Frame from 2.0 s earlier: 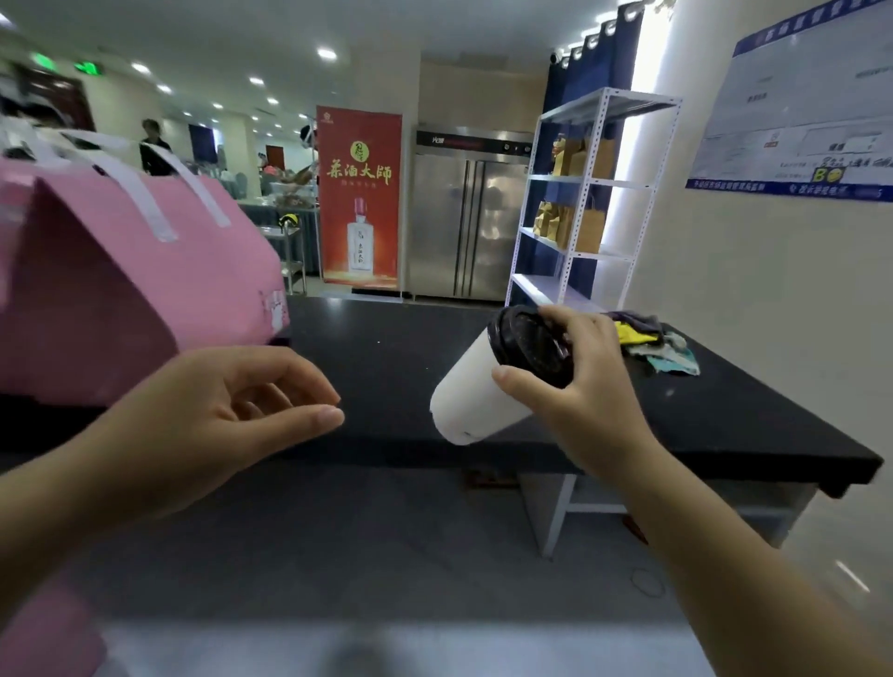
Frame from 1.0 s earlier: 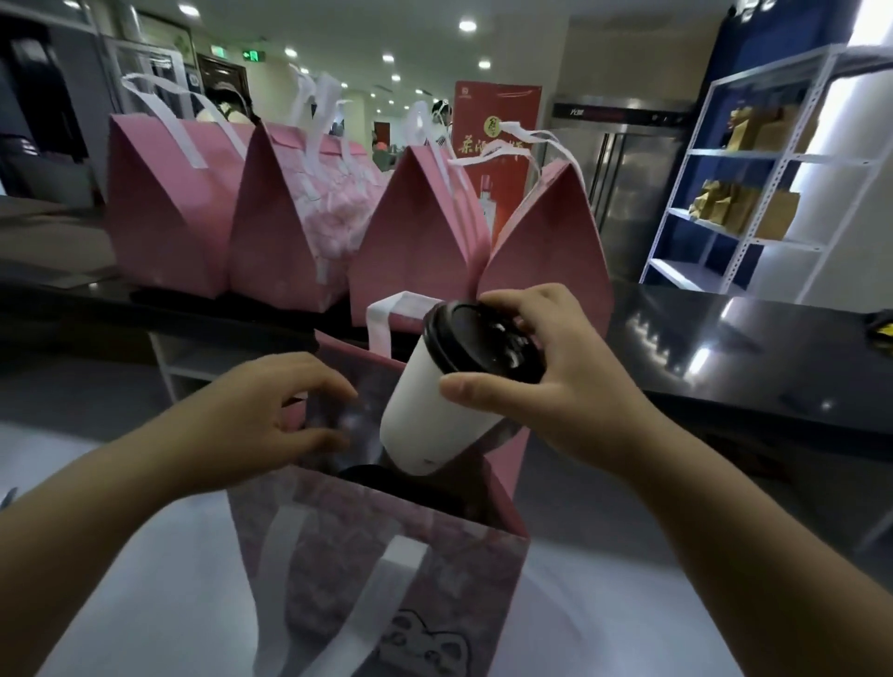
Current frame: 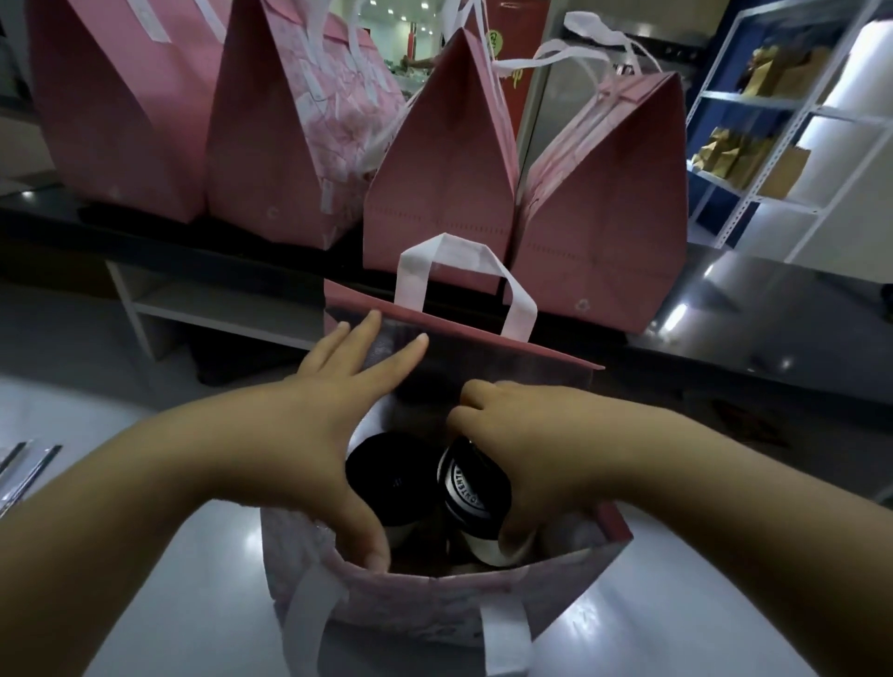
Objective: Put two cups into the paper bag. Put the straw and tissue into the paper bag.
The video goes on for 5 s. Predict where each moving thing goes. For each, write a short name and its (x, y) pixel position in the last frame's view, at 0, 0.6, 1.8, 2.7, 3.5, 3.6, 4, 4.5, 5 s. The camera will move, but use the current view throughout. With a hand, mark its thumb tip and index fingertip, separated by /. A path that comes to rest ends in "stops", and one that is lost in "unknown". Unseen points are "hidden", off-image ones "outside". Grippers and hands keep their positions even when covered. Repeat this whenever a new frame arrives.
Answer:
white cup with black lid: (481, 503) (466, 512) (486, 511) hidden hidden hidden hidden hidden hidden
pink cat-print bag with white handles: (435, 537) (440, 542) (439, 530) (474, 459) stops
left hand: (383, 592)/(435, 325) (371, 590)/(423, 322) (396, 498)/(392, 299) (16, 614)/(2, 559) outside outside outside outside outside
right hand: (489, 541)/(443, 432) (481, 535)/(437, 431) (456, 510)/(448, 450) outside (38, 593)/(78, 577) (45, 586)/(83, 574) (28, 571)/(65, 562) (41, 554)/(63, 551) outside

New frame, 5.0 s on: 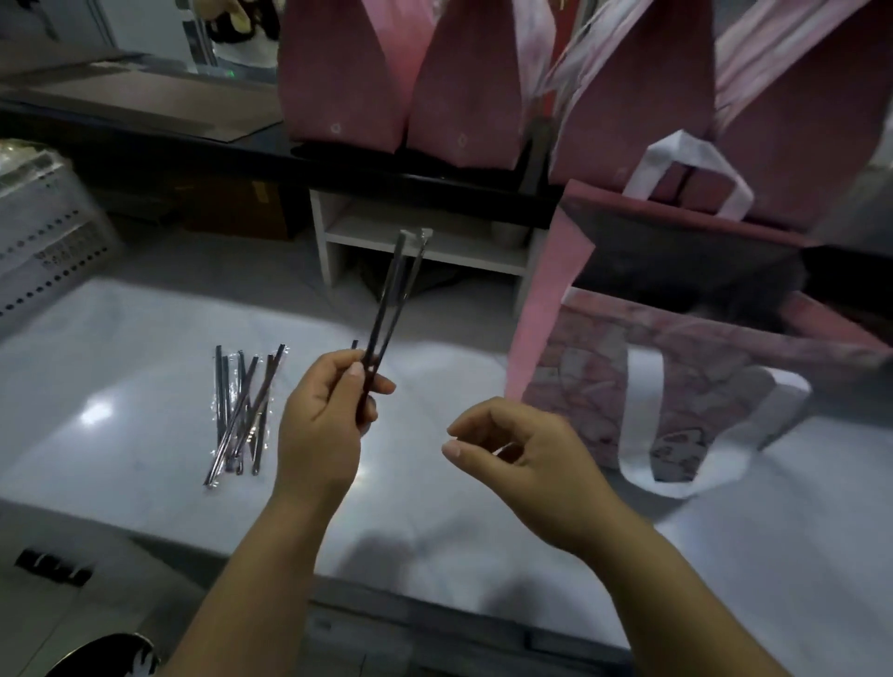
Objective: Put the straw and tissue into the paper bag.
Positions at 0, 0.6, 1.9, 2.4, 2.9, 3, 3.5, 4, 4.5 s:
pair of wrapped black straws: (385, 321) outside outside outside outside outside outside outside outside
left hand: (353, 364)/(379, 361) (842, 609)/(884, 613) outside outside outside outside outside outside outside
right hand: (444, 444)/(446, 436) outside outside outside outside outside outside outside outside

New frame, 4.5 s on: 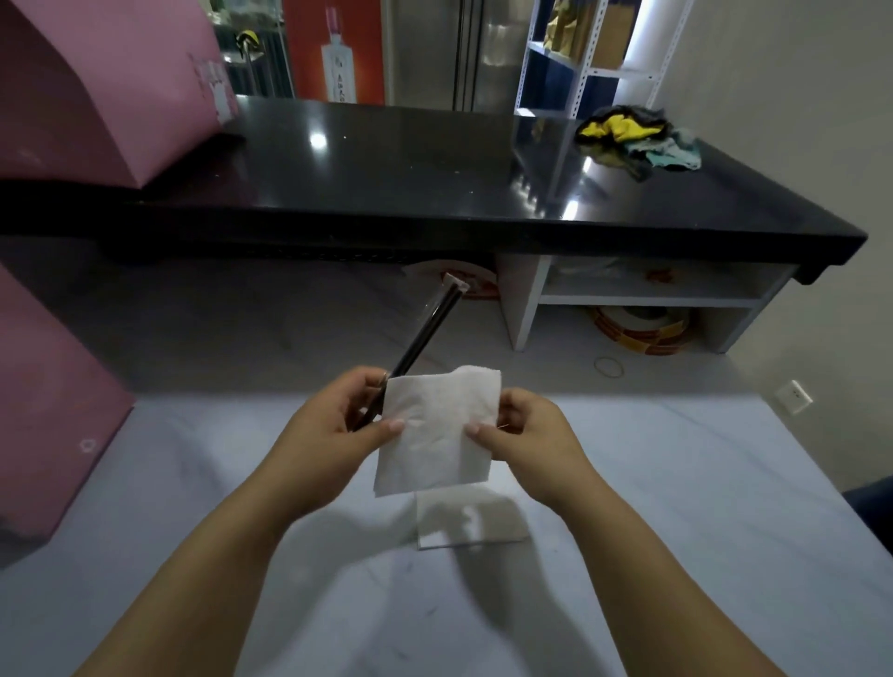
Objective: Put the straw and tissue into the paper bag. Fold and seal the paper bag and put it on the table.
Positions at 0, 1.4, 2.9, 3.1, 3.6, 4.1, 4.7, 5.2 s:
pink cat-print bag with white handles: (53, 405) (53, 405) (53, 405) (53, 405) outside outside outside outside
pair of wrapped black straws: (414, 349) outside hidden hidden hidden hidden hidden hidden
white tissue: (437, 430) outside hidden hidden hidden hidden hidden hidden
left hand: (402, 421)/(409, 394) outside outside outside outside outside outside outside
right hand: (466, 426)/(473, 407) outside outside outside outside outside outside outside

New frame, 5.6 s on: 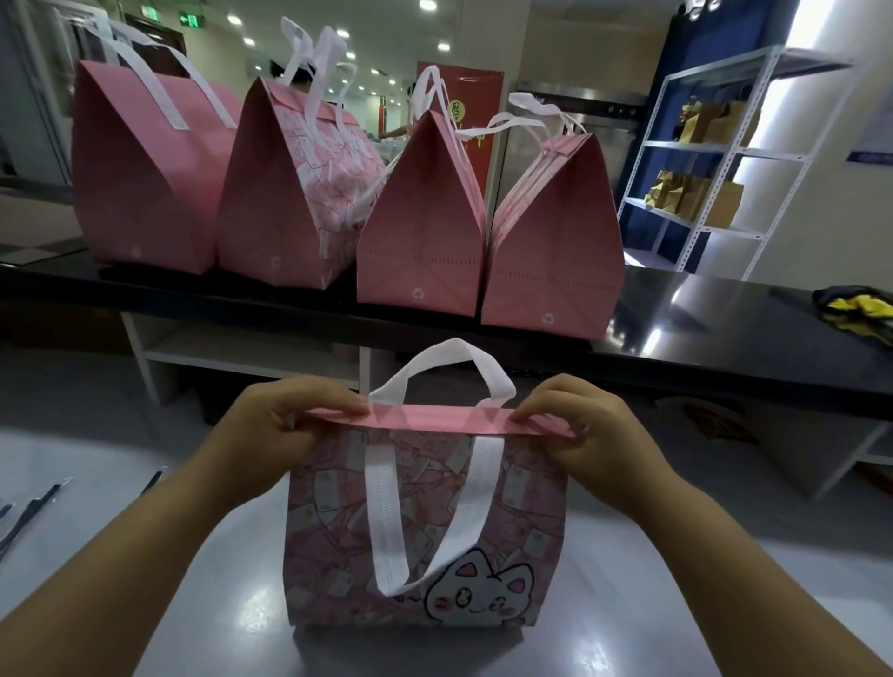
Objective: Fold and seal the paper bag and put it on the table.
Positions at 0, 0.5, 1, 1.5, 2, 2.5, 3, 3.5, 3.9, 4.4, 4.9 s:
pink cat-print bag with white handles: (426, 514) (424, 512) (423, 524) (420, 522) (428, 529) (434, 555) (387, 645) outside outside outside outside
left hand: (343, 418)/(374, 404) (388, 429)/(371, 420) (424, 427)/(398, 419) (398, 428)/(391, 410) (345, 431)/(373, 427) (291, 453)/(315, 444) (112, 552)/(118, 508) outside outside outside outside
right hand: (525, 437)/(507, 415) (498, 419)/(497, 417) (446, 416)/(455, 407) (497, 436)/(501, 431) (552, 447)/(537, 443) (575, 463)/(565, 464) (483, 469)/(474, 458) outside outside outside outside

